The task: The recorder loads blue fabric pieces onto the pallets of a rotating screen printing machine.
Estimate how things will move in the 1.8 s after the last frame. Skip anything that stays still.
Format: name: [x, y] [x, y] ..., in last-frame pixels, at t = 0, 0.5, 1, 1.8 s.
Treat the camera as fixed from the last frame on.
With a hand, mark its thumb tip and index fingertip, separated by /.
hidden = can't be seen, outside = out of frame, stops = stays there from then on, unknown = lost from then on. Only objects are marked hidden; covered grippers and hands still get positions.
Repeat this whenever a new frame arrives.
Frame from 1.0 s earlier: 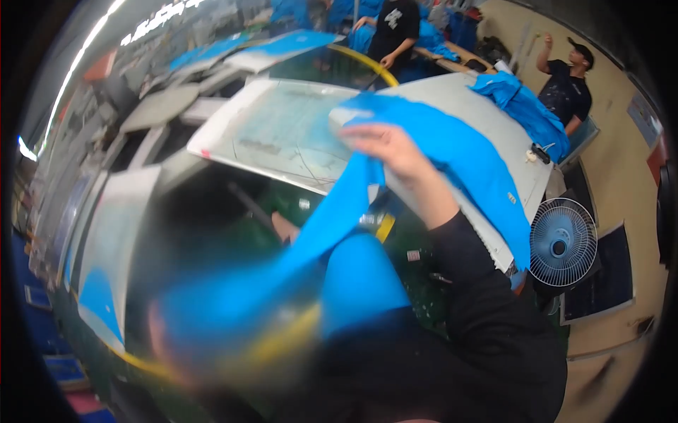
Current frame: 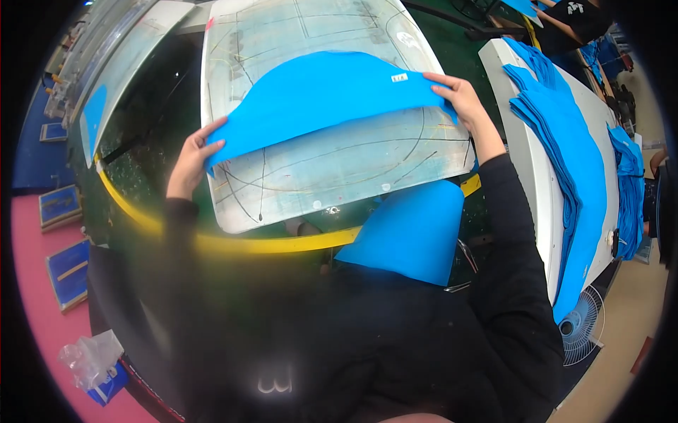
curved blue fabric piece with white label: [323, 95] [331, 115] [333, 115] [340, 113]
left hand: [226, 144]/[227, 119] [234, 179]/[236, 151] [236, 183]/[236, 155] [355, 238]/[358, 226]
right hand: [433, 89]/[424, 76] [439, 122]/[432, 108] [440, 127]/[433, 111] [465, 212]/[464, 205]

